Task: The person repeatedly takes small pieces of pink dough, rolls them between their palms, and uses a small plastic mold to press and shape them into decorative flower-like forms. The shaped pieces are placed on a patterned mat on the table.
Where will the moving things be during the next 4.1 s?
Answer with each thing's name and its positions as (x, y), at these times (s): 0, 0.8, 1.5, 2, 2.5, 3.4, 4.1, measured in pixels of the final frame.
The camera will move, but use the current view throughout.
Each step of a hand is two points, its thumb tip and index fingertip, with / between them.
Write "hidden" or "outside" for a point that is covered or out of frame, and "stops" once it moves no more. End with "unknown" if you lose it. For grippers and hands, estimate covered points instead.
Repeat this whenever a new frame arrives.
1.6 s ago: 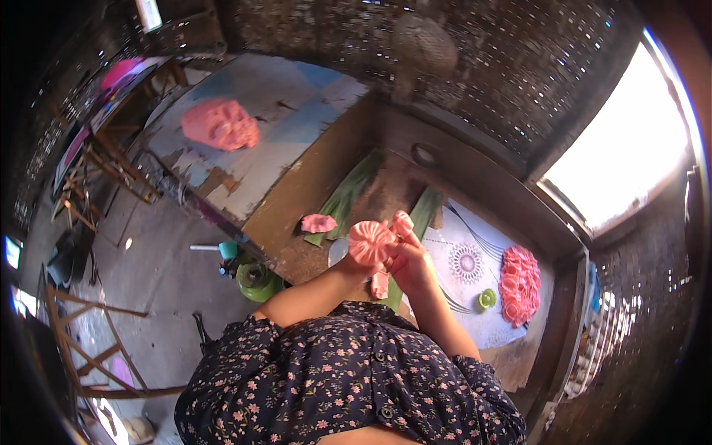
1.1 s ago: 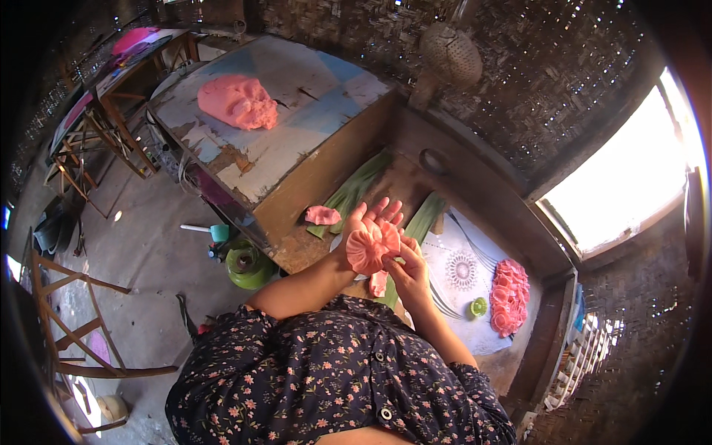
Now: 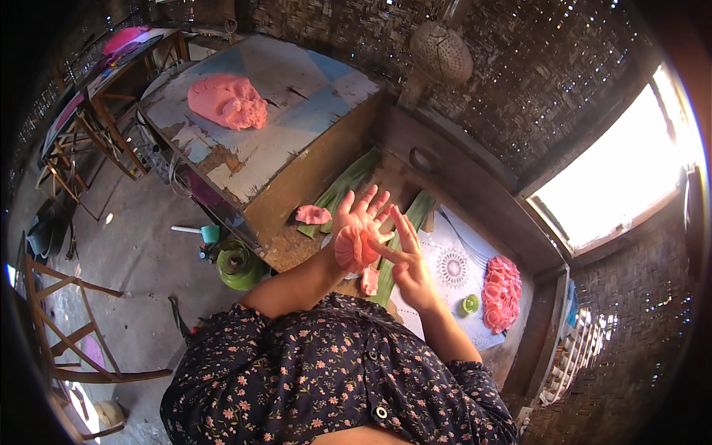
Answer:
ridged pink dough flower: (356, 248) (365, 249) (364, 249) (366, 253) (508, 265) (516, 293) hidden
left hand: (351, 193)/(379, 189) (343, 190)/(360, 183) (342, 186)/(361, 172) (368, 231)/(393, 215) (331, 240)/(345, 204) (312, 246)/(315, 213) (325, 248)/(327, 217)
right hand: (386, 271)/(368, 241) (394, 262)/(366, 251) (406, 240)/(379, 239) (364, 252)/(368, 230) (508, 264)/(522, 251) (524, 293)/(532, 296) (535, 289)/(540, 292)

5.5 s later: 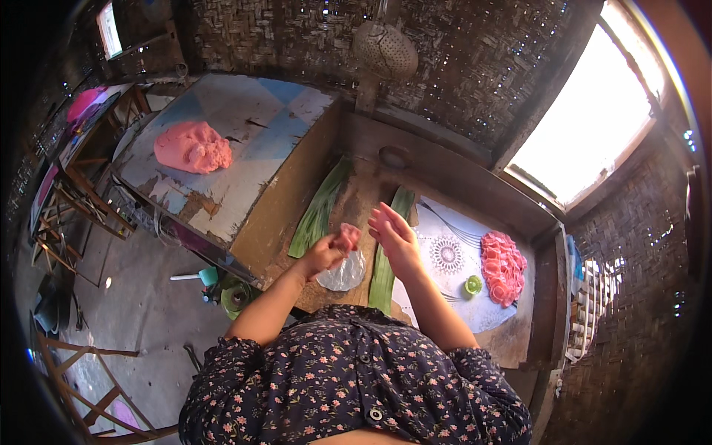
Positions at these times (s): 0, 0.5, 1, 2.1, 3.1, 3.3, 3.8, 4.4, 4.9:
small pink dough lump: (347, 237) (367, 269) hidden (299, 238) stops
flat pink dough piece: hidden hidden (419, 245) hidden hidden hidden hidden hidden (377, 254)
left hand: (349, 241)/(356, 233) (374, 267)/(382, 270) (321, 236)/(312, 216) (342, 177)/(351, 138) (355, 174)/(366, 143) (384, 188)/(404, 154) (378, 189)/(404, 168) (419, 211)/(441, 200) (362, 199)/(401, 210)
right hand: (383, 222)/(378, 211) (373, 237)/(379, 255) (435, 229)/(420, 233) (378, 208)/(384, 141) (380, 269)/(396, 170) (393, 245)/(424, 150) (394, 225)/(413, 156) (403, 341)/(429, 237) (380, 221)/(382, 190)

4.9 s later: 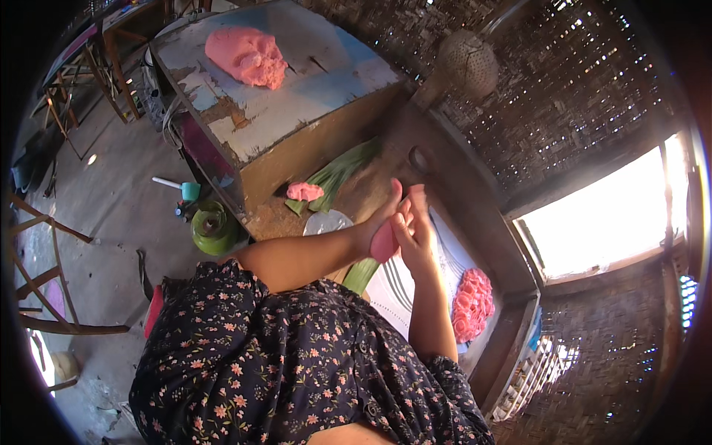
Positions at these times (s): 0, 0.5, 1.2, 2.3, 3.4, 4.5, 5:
flat pink dough piece: (385, 241) (390, 265) (371, 244) (359, 272) (396, 215) (405, 217) (408, 247)
round clear plastic sheet: (327, 225) (327, 225) (377, 239) (359, 270) (400, 204) (410, 213) (430, 254)
left hand: (390, 182)/(416, 211) (315, 228)/(303, 222) (363, 227)/(359, 219) (329, 306)/(338, 306) (325, 308)/(334, 310) (325, 316)/(340, 313) (389, 267)/(367, 237)
right hand: (402, 211)/(415, 184) (411, 256)/(391, 250) (379, 244)/(361, 238) (366, 269)/(371, 265) (393, 210)/(412, 208) (404, 204)/(421, 199) (418, 237)/(429, 239)

